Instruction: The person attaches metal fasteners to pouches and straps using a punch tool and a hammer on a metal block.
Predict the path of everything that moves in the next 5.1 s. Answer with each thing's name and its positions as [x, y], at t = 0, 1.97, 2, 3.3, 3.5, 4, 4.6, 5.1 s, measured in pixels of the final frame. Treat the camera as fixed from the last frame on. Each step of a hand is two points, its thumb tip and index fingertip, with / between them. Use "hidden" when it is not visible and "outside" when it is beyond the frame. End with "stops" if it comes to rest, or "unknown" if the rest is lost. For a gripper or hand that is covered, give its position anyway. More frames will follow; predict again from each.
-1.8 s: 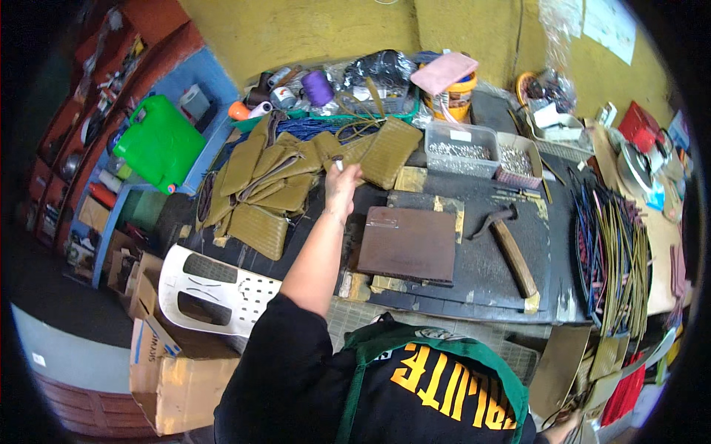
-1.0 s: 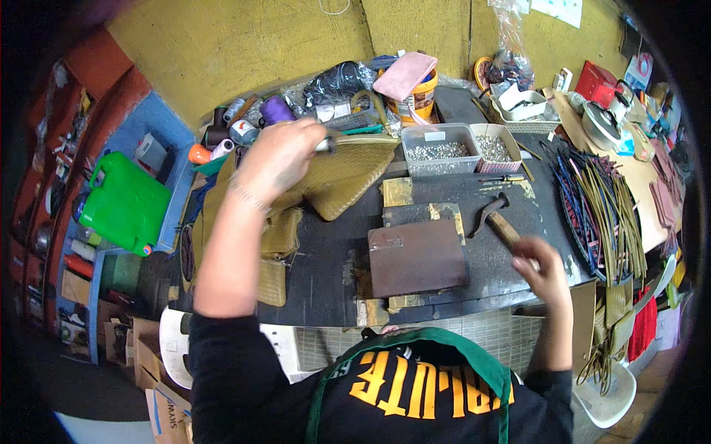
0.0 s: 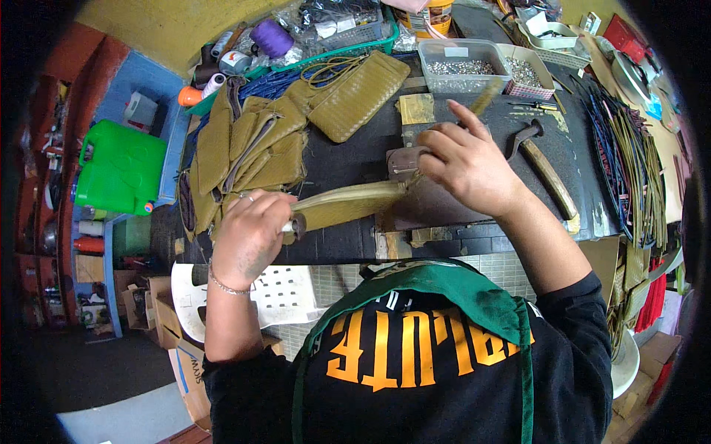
metal punch tool: [291, 226] [395, 206] [393, 206] [401, 211] [402, 209] [401, 210] [401, 206] [400, 184]
olive woven pouch with wrist strap: [344, 205] [369, 253] [369, 253] [364, 252] [364, 252] [363, 255] [363, 254] [367, 248]
left hand: [272, 223]/[282, 213] [401, 212]/[398, 204] [400, 211]/[395, 203] [401, 212]/[404, 203] [402, 212]/[404, 202] [402, 213]/[405, 203] [402, 209]/[400, 205] [400, 187]/[408, 186]
right hand: [438, 169]/[430, 163] [430, 215]/[419, 199] [431, 215]/[419, 199] [443, 203]/[433, 195] stops

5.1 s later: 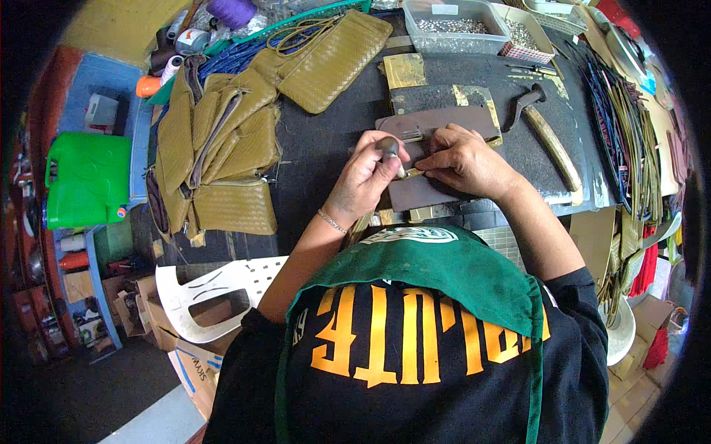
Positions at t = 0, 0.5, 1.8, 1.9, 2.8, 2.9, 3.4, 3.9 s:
wooden-handled hammer: [548, 135] [548, 135] [545, 116] [554, 93] [475, 143] [455, 151] [515, 97] [553, 127]
metal punch tool: [391, 154] [396, 162] [409, 170] [408, 168] [412, 163] [409, 167] [411, 165] [370, 161]
left hand: [392, 157]/[400, 156] [411, 173]/[407, 164] [418, 181]/[414, 173] [416, 179]/[413, 172] [418, 176]/[418, 165] [416, 175]/[416, 164] [412, 175]/[412, 168] [388, 176]/[371, 174]
right hand: [436, 176]/[425, 169] [435, 176]/[425, 169] [545, 129]/[550, 117] [550, 119]/[548, 105] [489, 173]/[488, 131] [484, 176]/[485, 137] [526, 132]/[524, 93] [552, 142]/[555, 118]

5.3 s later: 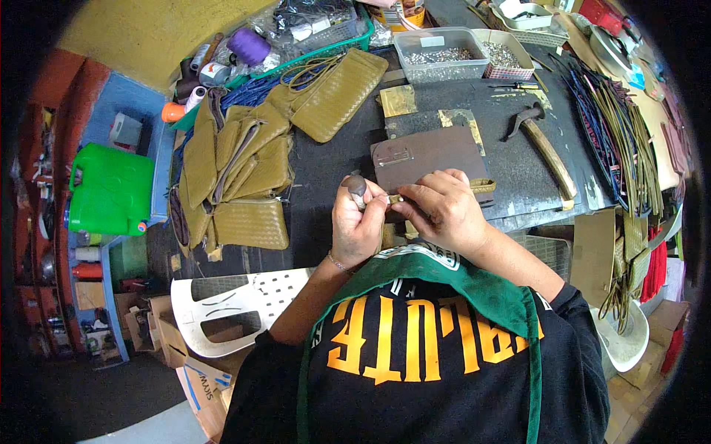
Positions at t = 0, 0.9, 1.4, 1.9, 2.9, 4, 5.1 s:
metal punch tool: [357, 191] [359, 189] [317, 190] [353, 213] [459, 85] [335, 80] [315, 183]
olive woven pouch with wrist strap: [388, 233] [392, 231] [347, 262] [326, 221] [581, 244] hidden hidden
olive woven pouch with wrist strap: [339, 95] [339, 95] [339, 95] [339, 95] [339, 95] [351, 87] [250, 188]
left hand: [381, 195]/[370, 201] [385, 196]/[372, 195] [349, 187]/[333, 192] [371, 199]/[360, 209] [473, 105]/[463, 103] [345, 93]/[332, 88] [289, 184]/[303, 171]
right hand: [405, 211]/[409, 196] [424, 200]/[432, 183] [436, 129]/[433, 106] [389, 182]/[380, 187] [614, 283]/[622, 257] [595, 304]/[596, 303] [361, 193]/[364, 188]

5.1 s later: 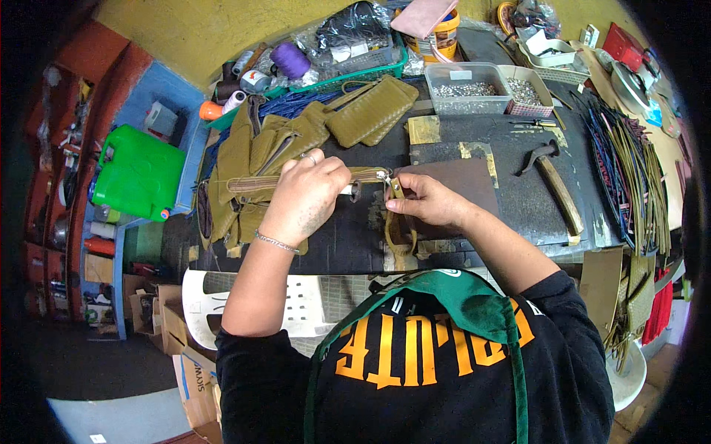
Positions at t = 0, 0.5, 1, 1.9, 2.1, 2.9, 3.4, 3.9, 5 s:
metal punch tool: [349, 191] [357, 215] [378, 230] [380, 196] [383, 218] [402, 205] [396, 182] [408, 193] [412, 198]
olive woven pouch with wrist strap: [291, 186] [299, 217] [293, 223] [357, 245] [360, 253] [353, 258] stops
left hand: [326, 188]/[340, 179] [343, 212]/[349, 210] [358, 232]/[361, 225] [398, 222]/[399, 202] [387, 242]/[389, 218] [405, 214]/[400, 202] [407, 200]/[406, 194] [415, 204]/[415, 198] [415, 208]/[415, 200]
right hand: [388, 205]/[390, 202] [432, 205]/[428, 201] [445, 210]/[435, 201] [449, 217]/[437, 204] [447, 214]/[436, 203] [445, 210]/[434, 197] [436, 216]/[425, 207] [436, 215]/[427, 207] [433, 213]/[437, 197]

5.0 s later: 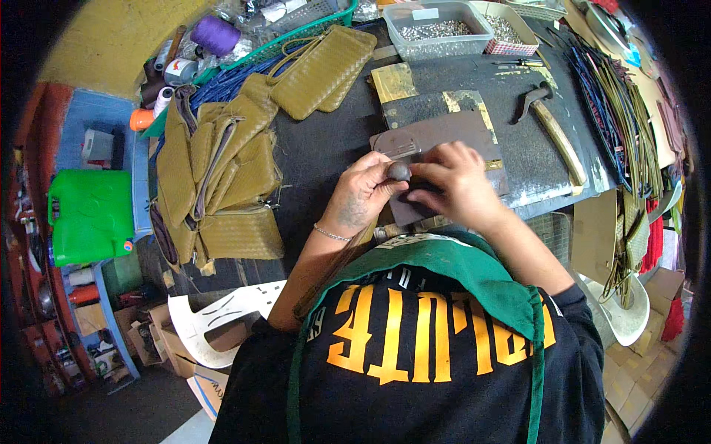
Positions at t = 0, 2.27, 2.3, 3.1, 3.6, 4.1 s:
wooden-handled hammer: [557, 132] [447, 155] [450, 145] [543, 119] [555, 139] [555, 139]
metal punch tool: [398, 172] [400, 173] [398, 174] [365, 179] [356, 189] [361, 194]
olive woven pouch with wrist strap: [342, 258] [347, 273] [347, 275] [349, 265] [353, 271] [361, 270]
left hand: [404, 184]/[403, 174] [410, 182]/[408, 174] [408, 183]/[407, 176] [379, 192]/[370, 187] [380, 198]/[368, 196] [386, 208]/[369, 206]
right hand: [427, 185]/[428, 166] [470, 186]/[470, 151] [479, 175]/[479, 141] [548, 138]/[549, 113] [414, 199]/[406, 178] [420, 213]/[410, 192]

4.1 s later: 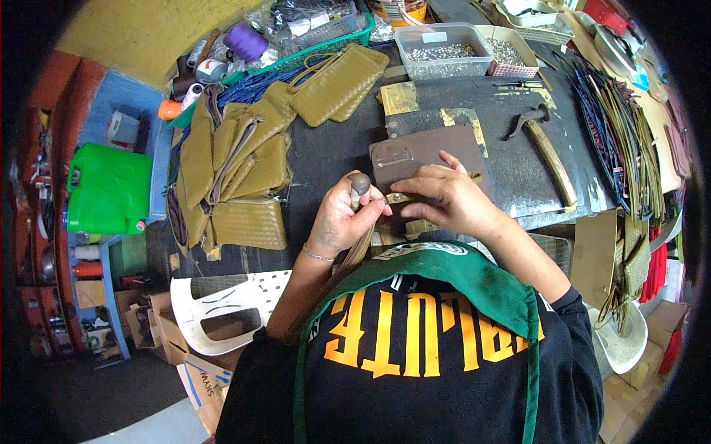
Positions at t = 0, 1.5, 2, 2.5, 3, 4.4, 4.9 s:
metal punch tool: [358, 189] [437, 218] [441, 192] [296, 118] [300, 124] [186, 216] [252, 319]
olive woven pouch with wrist strap: [351, 258] [422, 259] [469, 230] [659, 258] hidden hidden hidden
olive woven pouch with wrist strap: [336, 84] [336, 84] [336, 84] [336, 84] [336, 84] [291, 171] [344, 282]
left hand: [379, 204]/[364, 200] [441, 204]/[440, 207] [471, 195]/[460, 200] [318, 109]/[312, 110] [318, 114]/[308, 123] [225, 188]/[203, 216] [297, 301]/[280, 292]
right hand: [409, 211]/[402, 191] [475, 187]/[460, 179] [466, 245]/[459, 198] [669, 307]/[670, 301] [632, 291]/[627, 287] [429, 171]/[428, 159] [426, 196]/[407, 187]

